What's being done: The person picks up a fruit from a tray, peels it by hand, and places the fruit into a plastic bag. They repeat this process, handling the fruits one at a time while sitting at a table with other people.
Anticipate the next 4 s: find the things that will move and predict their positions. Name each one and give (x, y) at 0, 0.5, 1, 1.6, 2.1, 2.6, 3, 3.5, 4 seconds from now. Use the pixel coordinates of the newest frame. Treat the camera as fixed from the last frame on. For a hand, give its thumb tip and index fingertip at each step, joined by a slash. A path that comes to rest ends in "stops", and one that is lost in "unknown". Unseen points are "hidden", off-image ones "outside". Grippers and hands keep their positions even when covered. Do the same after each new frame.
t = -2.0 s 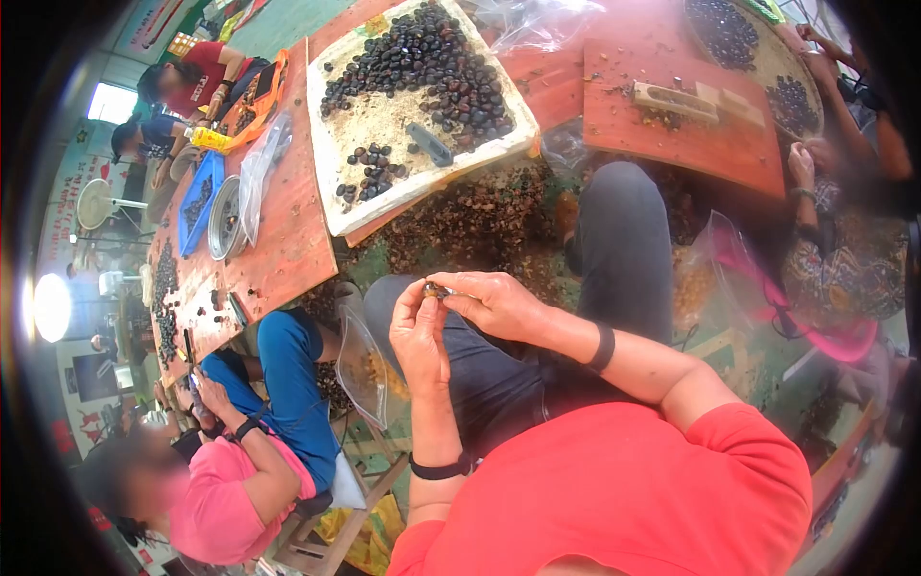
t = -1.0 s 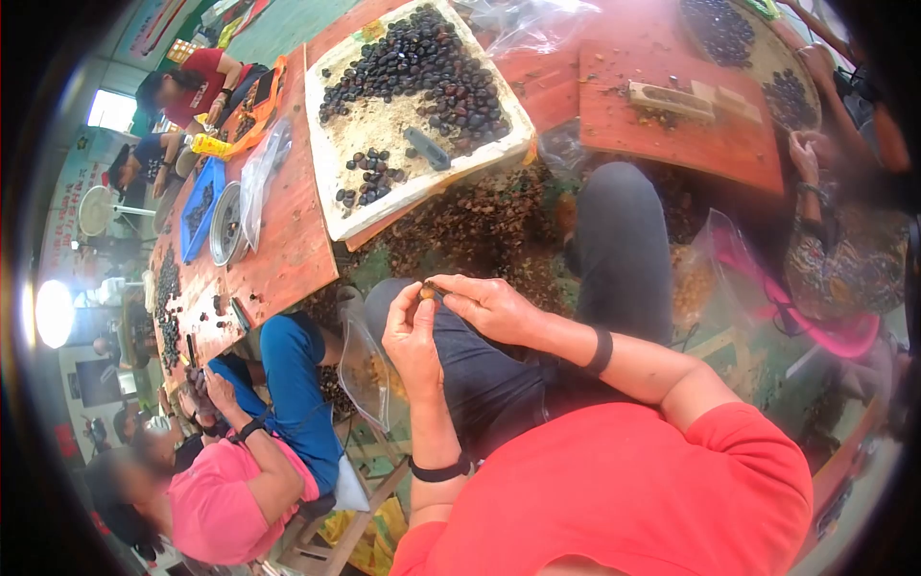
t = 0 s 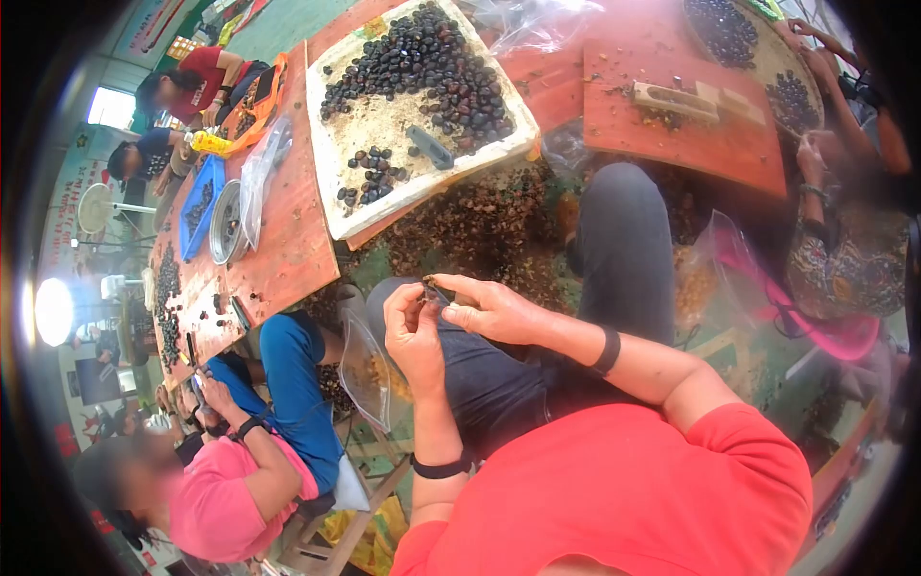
small peeling knife: (445, 300) (447, 298) (444, 292) (451, 258) (449, 293) (440, 286) (439, 288) (439, 273) (448, 281)
small dark round fruit: (430, 292) (431, 294) (428, 293) (423, 291) (428, 290) (431, 287) (432, 286) (430, 272) (428, 277)
left hand: (432, 301)/(417, 288) (436, 304)/(421, 291) (436, 303)/(418, 290) (429, 298)/(410, 286) (434, 298)/(418, 281) (433, 297)/(418, 280) (434, 298)/(422, 284) (427, 288)/(418, 272) (431, 286)/(417, 266)
right hand: (448, 314)/(437, 278) (452, 309)/(435, 284) (458, 296)/(435, 287) (465, 268)/(447, 262) (451, 306)/(435, 275) (448, 303)/(434, 280) (447, 300)/(432, 280) (447, 287)/(430, 266) (450, 295)/(437, 256)

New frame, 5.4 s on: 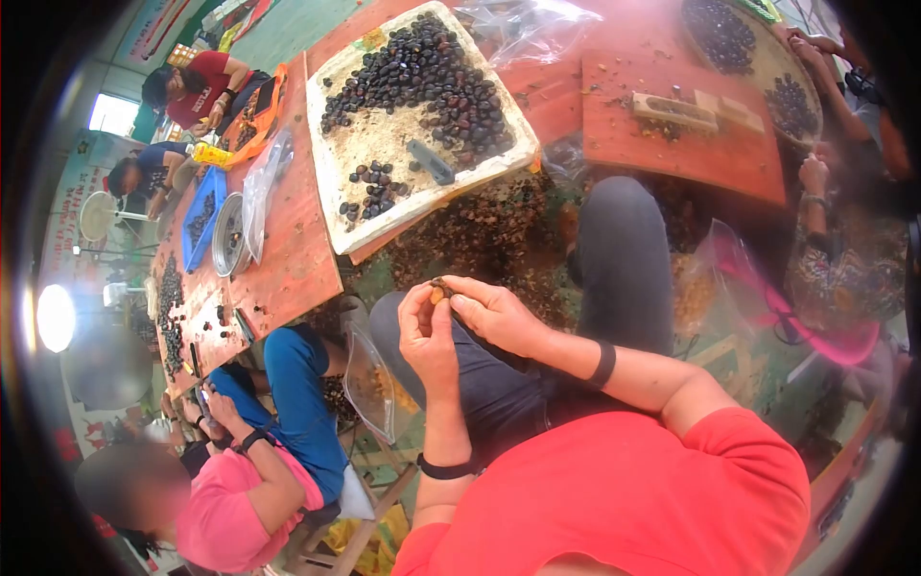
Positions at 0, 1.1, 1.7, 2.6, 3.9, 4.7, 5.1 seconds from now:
small peeling knife: (450, 292) (480, 292) (479, 285) (476, 281) (465, 301) (458, 300) (456, 305)
small dark round fruit: hidden hidden hidden (363, 218) (437, 294) (447, 301) (441, 301)
left hand: (440, 301)/(429, 287) (346, 338)/(351, 349) (358, 190)/(358, 173) (358, 230)/(352, 212) (442, 306)/(425, 288) (450, 310)/(439, 293) (441, 309)/(433, 291)
right hand: (453, 296)/(438, 280) (478, 302)/(472, 290) (470, 291)/(486, 289) (471, 286)/(469, 283) (464, 312)/(446, 282) (466, 308)/(455, 286) (466, 317)/(451, 289)

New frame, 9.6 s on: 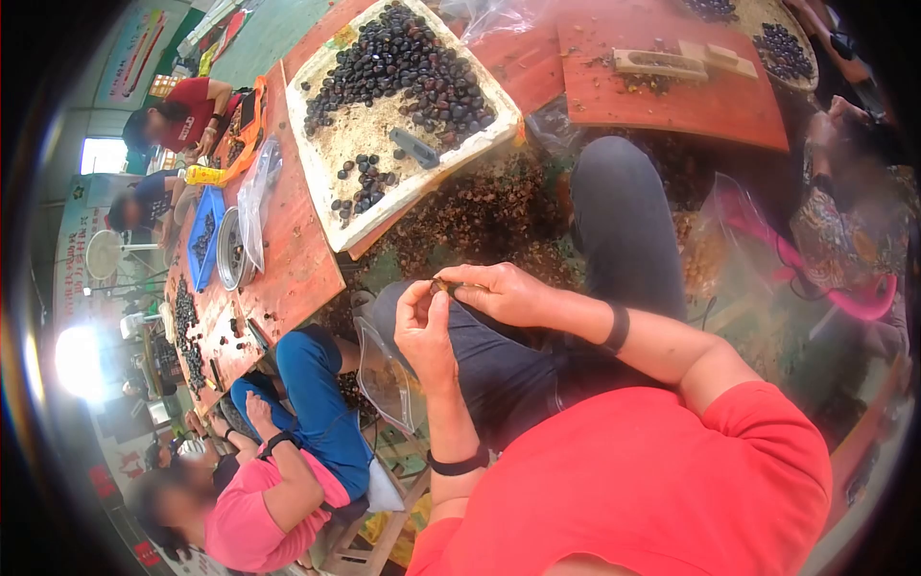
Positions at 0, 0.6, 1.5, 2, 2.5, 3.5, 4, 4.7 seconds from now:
small peeling knife: (455, 285) (453, 285) (456, 294) (454, 292) (447, 289) (435, 293) (450, 291) (450, 290)
left hand: (440, 294)/(428, 281) (441, 293)/(427, 281) (442, 302)/(429, 284) (435, 299)/(427, 283) (439, 296)/(427, 280) (419, 299)/(414, 289) (438, 297)/(426, 281) (440, 299)/(428, 286)

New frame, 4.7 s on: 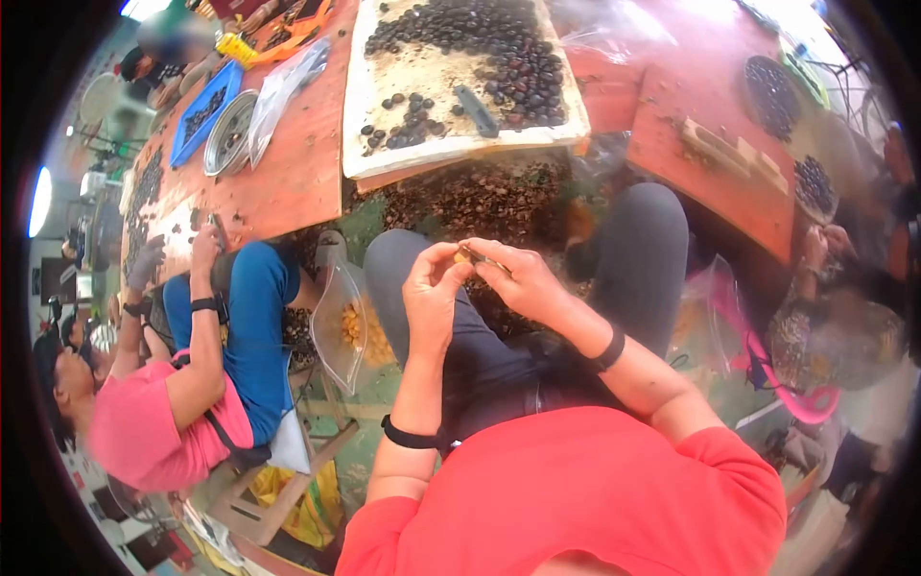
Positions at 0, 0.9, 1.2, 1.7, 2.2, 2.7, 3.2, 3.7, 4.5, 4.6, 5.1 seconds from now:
left hand: (466, 264)/(458, 247) (469, 259)/(459, 245) (465, 260)/(459, 246) (465, 266)/(462, 253) (461, 259)/(455, 244) (464, 259)/(460, 243) (464, 260)/(460, 245) (461, 261)/(447, 244) (461, 261)/(450, 244) (461, 262)/(449, 243) (453, 253)/(442, 236)
right hand: (480, 268)/(471, 239) (487, 269)/(478, 244) (484, 269)/(472, 245) (498, 255)/(485, 236) (483, 278)/(475, 244) (485, 270)/(476, 243) (490, 261)/(470, 247) (482, 274)/(468, 242) (487, 269)/(475, 244) (489, 268)/(475, 244) (497, 257)/(484, 230)

